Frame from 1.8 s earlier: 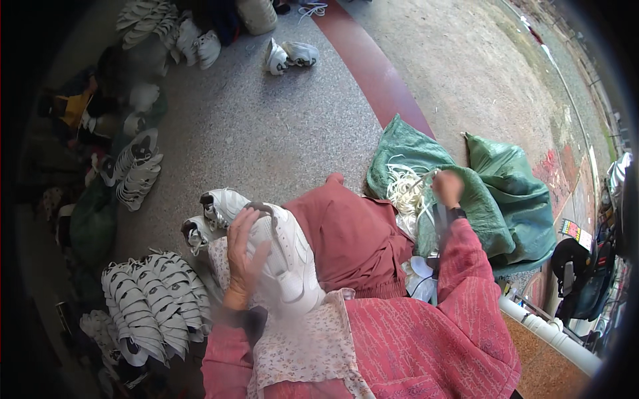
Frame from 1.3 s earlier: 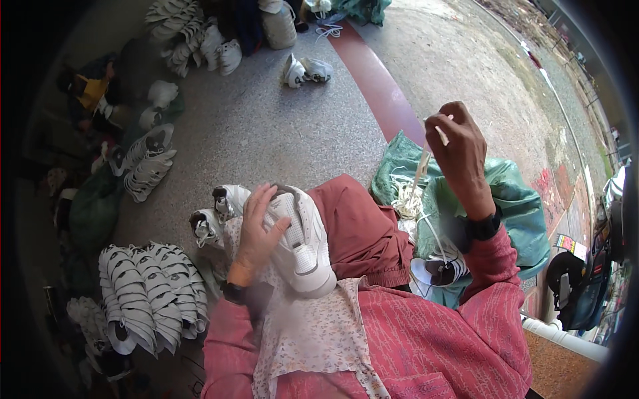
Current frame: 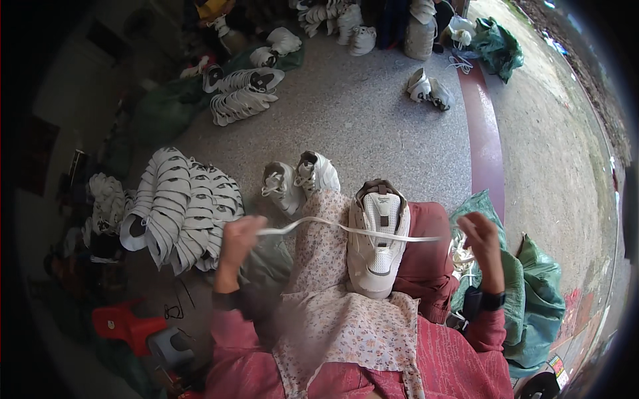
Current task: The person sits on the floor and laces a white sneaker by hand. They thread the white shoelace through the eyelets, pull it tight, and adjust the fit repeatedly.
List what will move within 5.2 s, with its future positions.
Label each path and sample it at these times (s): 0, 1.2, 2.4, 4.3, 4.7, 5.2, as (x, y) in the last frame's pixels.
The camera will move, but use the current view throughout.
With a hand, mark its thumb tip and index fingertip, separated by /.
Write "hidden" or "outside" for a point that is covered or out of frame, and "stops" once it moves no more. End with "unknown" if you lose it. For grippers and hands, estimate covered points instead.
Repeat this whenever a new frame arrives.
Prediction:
white shoelace: (354, 230) (362, 238) (369, 242) (371, 271) stops
left hand: (253, 222)/(250, 235) (363, 222)/(359, 215) (370, 209)/(370, 205) (234, 232)/(232, 239) (247, 236)/(243, 239) (372, 238)/(373, 231)
right hand: (461, 220)/(461, 223) (381, 252)/(374, 238) (383, 255)/(376, 241) (538, 283)/(541, 274) (542, 277)/(541, 270) (404, 252)/(401, 243)

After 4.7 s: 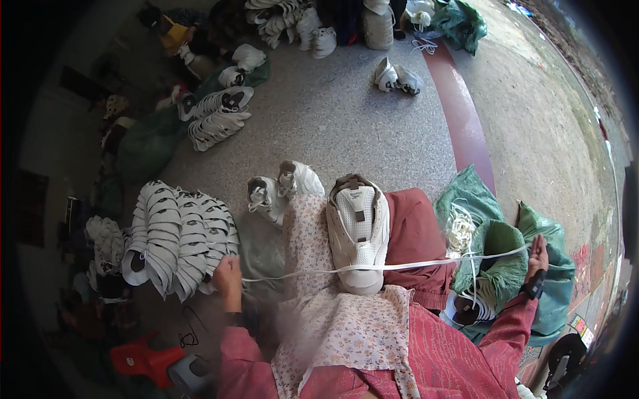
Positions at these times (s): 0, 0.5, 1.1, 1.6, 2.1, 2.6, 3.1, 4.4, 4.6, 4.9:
white shoelace: (361, 267) (358, 269) (358, 270) (359, 270) (357, 269) (356, 269) (358, 270) (357, 268) (353, 269) (353, 257)
left hand: (236, 258)/(232, 262) (348, 237)/(348, 230) (350, 251)/(357, 241) (351, 251)/(357, 243) (350, 250)/(358, 241) (351, 251)/(351, 236) (352, 253)/(355, 240) (290, 236)/(288, 236) (235, 233)/(238, 233) (262, 221)/(267, 220)
right hand: (540, 237)/(538, 230) (384, 244)/(379, 235) (376, 250)/(374, 243) (379, 254)/(375, 246) (372, 247)/(368, 241) (373, 247)/(369, 240) (378, 247)/(379, 240) (396, 255)/(398, 250) (409, 261)/(415, 261) (517, 213)/(515, 221)

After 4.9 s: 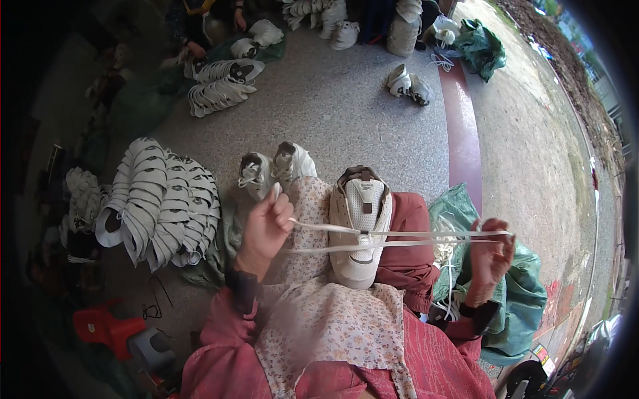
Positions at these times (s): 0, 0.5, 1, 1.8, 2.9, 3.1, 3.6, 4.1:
white shoelace: (359, 245) (358, 234) (365, 234) (373, 234) (372, 234) (374, 235) (374, 234) (361, 231)
left hand: (270, 191)/(276, 191) (172, 253)/(171, 254) (168, 224)/(163, 215) (371, 227)/(373, 220) (372, 227)/(374, 223) (373, 228)/(375, 223) (371, 229)/(373, 223) (281, 150)/(279, 150)
right hand: (515, 238)/(512, 245) (532, 273)/(533, 267) (491, 251)/(490, 247) (384, 238)/(383, 238) (384, 240)/(385, 222) (387, 242)/(390, 226) (384, 236)/(388, 225) (384, 234)/(390, 224)

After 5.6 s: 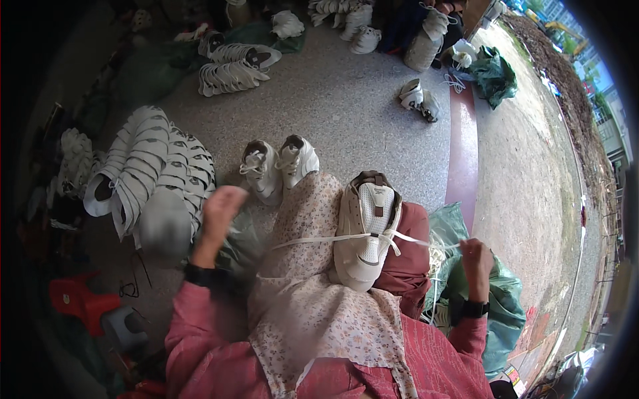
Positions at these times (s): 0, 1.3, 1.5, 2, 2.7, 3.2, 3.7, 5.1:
white shoelace: (371, 236) (383, 234) (385, 234) (384, 235) (369, 232) (366, 239) (366, 239) (378, 237)
left hand: (237, 195)/(240, 194) (356, 234)/(349, 233) (354, 235)/(347, 234) (355, 235)/(347, 234) (361, 235)/(370, 214) (350, 238)/(358, 223) (355, 238)/(353, 228) (232, 136)/(247, 156)
right hand: (460, 238)/(463, 244) (420, 372)/(395, 380) outside (405, 322)/(391, 320) (376, 234)/(367, 225) (370, 231)/(366, 232) (368, 234)/(363, 236) (496, 246)/(489, 254)

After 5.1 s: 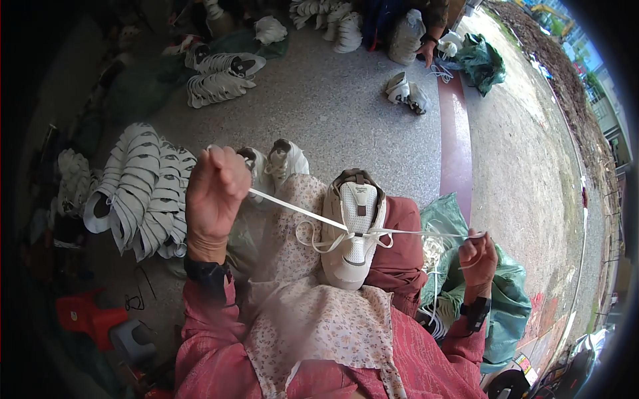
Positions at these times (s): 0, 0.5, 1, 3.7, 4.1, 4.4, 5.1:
white shoelace: (355, 234) (355, 235) (360, 230) (364, 214) stops
left hand: (203, 150)/(217, 168) (313, 184)/(327, 188) (356, 205)/(365, 206) (346, 236)/(349, 230) stops
right hand: (489, 234)/(482, 243) (495, 216)/(492, 207) (378, 206)/(378, 197) (360, 249)/(366, 234) (354, 253)/(364, 233) (354, 252)/(365, 233) (360, 252)/(363, 233)

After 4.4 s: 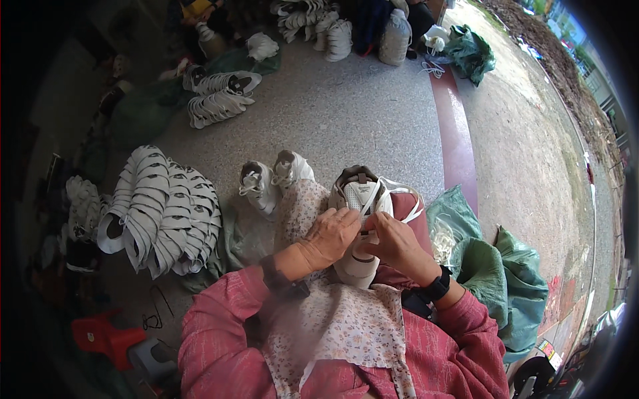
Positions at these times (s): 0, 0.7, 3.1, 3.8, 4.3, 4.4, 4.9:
white shoelace: (369, 209) (370, 212) (378, 239) (361, 232) (368, 229) (364, 229) (371, 241)
left hand: (355, 233)/(355, 230) (351, 234)/(355, 229) (360, 178)/(369, 187) (256, 227)/(244, 217) (354, 223)/(359, 209) (353, 225)/(356, 212) (372, 273)/(364, 267)

